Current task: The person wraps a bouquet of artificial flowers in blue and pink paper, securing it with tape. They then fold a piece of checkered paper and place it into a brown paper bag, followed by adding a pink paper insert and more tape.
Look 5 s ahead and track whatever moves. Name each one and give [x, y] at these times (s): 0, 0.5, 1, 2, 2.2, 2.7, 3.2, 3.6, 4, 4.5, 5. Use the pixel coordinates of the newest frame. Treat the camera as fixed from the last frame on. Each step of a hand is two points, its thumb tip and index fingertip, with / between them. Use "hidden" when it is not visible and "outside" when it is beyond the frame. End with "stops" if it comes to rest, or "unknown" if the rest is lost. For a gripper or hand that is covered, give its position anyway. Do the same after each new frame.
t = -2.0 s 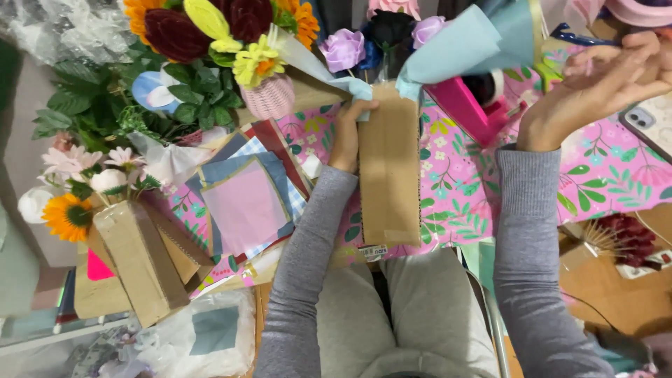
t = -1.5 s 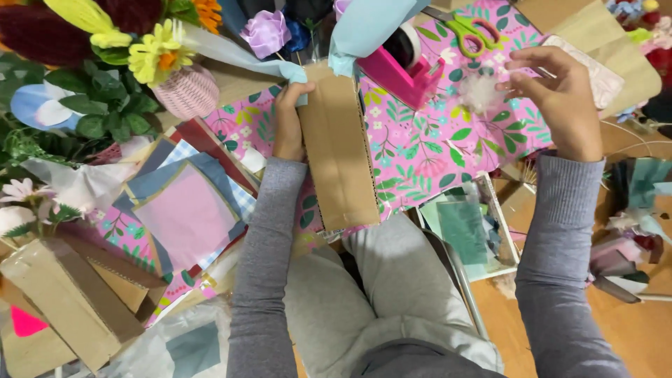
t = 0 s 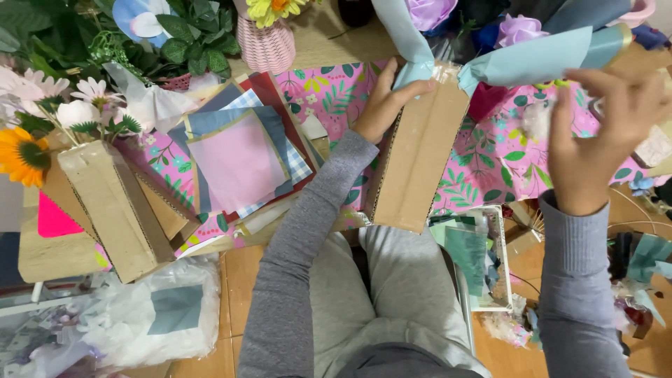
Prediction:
artificial rose bouquet in cardboard box base: [423, 128] [416, 129] [403, 132] [408, 125] [408, 127] [410, 131] [408, 132] [407, 134] [410, 140] [408, 141] [397, 133]
teal wrapping sheet with gold edge: [607, 46] [593, 45] [569, 50] [546, 37] [544, 44] [550, 44] [550, 53] [557, 55] [557, 83] [549, 95] [536, 90]
light blue tissue paper piece: [530, 59] [555, 45] [525, 54] [466, 84] [467, 94] [475, 97] [477, 99] [483, 97] [488, 113] [479, 120] [472, 128]
left hand: [432, 82]/[414, 62] [427, 75]/[415, 65] [418, 63]/[403, 67] [399, 49]/[399, 53] [403, 52]/[404, 53] [407, 56]/[407, 62] [409, 58]/[411, 65] [411, 60]/[416, 73] [418, 66]/[415, 81] [417, 66]/[414, 80] [407, 58]/[412, 67]
right hand: [568, 79]/[566, 76] [459, 45]/[446, 56] [442, 55]/[432, 67] [502, 91]/[497, 95] [519, 91]/[515, 98] [520, 103]/[520, 112] [515, 116]/[516, 125] [541, 112]/[540, 115] [550, 124]/[549, 123] [540, 119]/[567, 117] [535, 114]/[560, 107]

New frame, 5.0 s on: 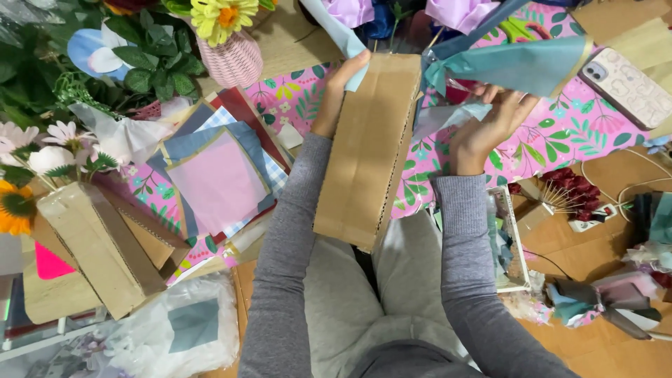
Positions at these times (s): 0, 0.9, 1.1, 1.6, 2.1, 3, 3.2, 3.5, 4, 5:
artificial rose bouquet in cardboard box base: [373, 132] [383, 136] [386, 136] [374, 126] [372, 126] [353, 117] [357, 121] stops
teal wrapping sheet with gold edge: [517, 65] [495, 78] [501, 60] [502, 40] [512, 45] [532, 51] [483, 50] [348, 132] [324, 192] [283, 182]
light blue tissue paper piece: [449, 118] [438, 125] [443, 121] [438, 120] [436, 117] [441, 111] stops
left hand: [369, 55]/[377, 63] [380, 63]/[382, 65] [380, 60]/[381, 63] [362, 52]/[364, 56] [362, 52]/[370, 62] [359, 70]/[301, 45] [421, 120]/[400, 100] [399, 168]/[390, 167] [382, 198]/[373, 225] [325, 206]/[315, 187]
right hand: [518, 91]/[545, 79] [461, 80]/[482, 83] [486, 75]/[484, 89] [491, 80]/[496, 75] [499, 97]/[532, 87] [507, 109]/[502, 128] [479, 133]/[462, 130] [434, 169]/[418, 174] [403, 212]/[396, 222] [568, 129]/[551, 118]

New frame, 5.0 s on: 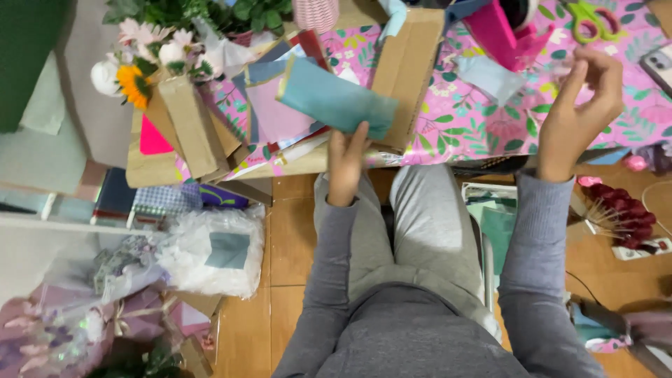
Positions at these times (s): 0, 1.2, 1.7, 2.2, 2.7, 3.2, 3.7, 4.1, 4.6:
teal wrapping sheet with gold edge: [336, 98] [463, 90] [380, 108] [285, 91] [287, 86] [292, 87] [284, 94] [286, 101] [286, 101]
light blue tissue paper piece: [490, 79] [490, 79] [490, 79] [490, 79] [490, 79] [490, 79] [490, 79] [482, 73] [468, 76]
left hand: [365, 123]/[361, 110] [452, 133]/[447, 132] [403, 144]/[393, 119] [263, 99]/[247, 89] [304, 89]/[296, 68] [293, 92]/[263, 80] [296, 121]/[287, 98] [336, 130]/[362, 120] [471, 71]/[457, 48]
right hand: [589, 62]/[577, 54] [525, 101]/[514, 89] [395, 134]/[400, 140] [305, 88]/[314, 85] [300, 94]/[298, 77] [307, 97]/[312, 70] [316, 145]/[312, 118] [484, 90]/[497, 59] [494, 80]/[487, 74]

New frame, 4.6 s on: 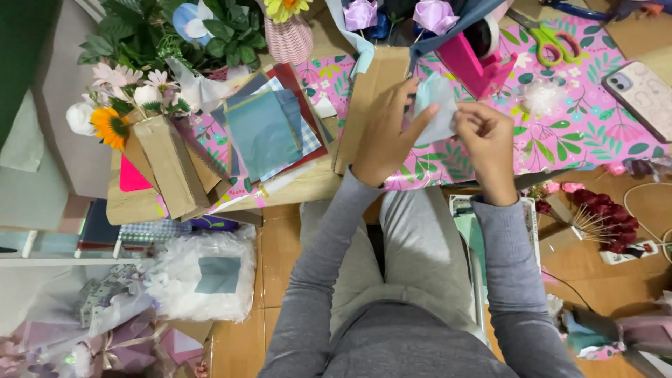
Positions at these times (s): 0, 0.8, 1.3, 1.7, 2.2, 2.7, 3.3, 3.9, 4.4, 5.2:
artificial rose bouquet in cardboard box base: [378, 86] [379, 101] [382, 103] [375, 123] [371, 129] [359, 123] [375, 124] [376, 145] stops
light blue tissue paper piece: [435, 107] [459, 131] [453, 132] [428, 135] [432, 150] [445, 152] [443, 106] [400, 39] [403, 59] [371, 33]
left hand: [433, 108]/[420, 83] [391, 124]/[397, 83] [394, 136]/[404, 93] [397, 146]/[392, 111] [389, 153]/[390, 116] [379, 148]/[377, 108] [398, 122]/[398, 109] [397, 36]/[393, 18] [393, 45]/[391, 61] [377, 26]/[361, 35]
right hand: [458, 111]/[452, 105] [478, 141]/[475, 136] [462, 101]/[464, 92] [412, 82]/[415, 84] [407, 99]/[408, 102] [438, 109]/[412, 87] [495, 34]/[440, 55] outside outside outside

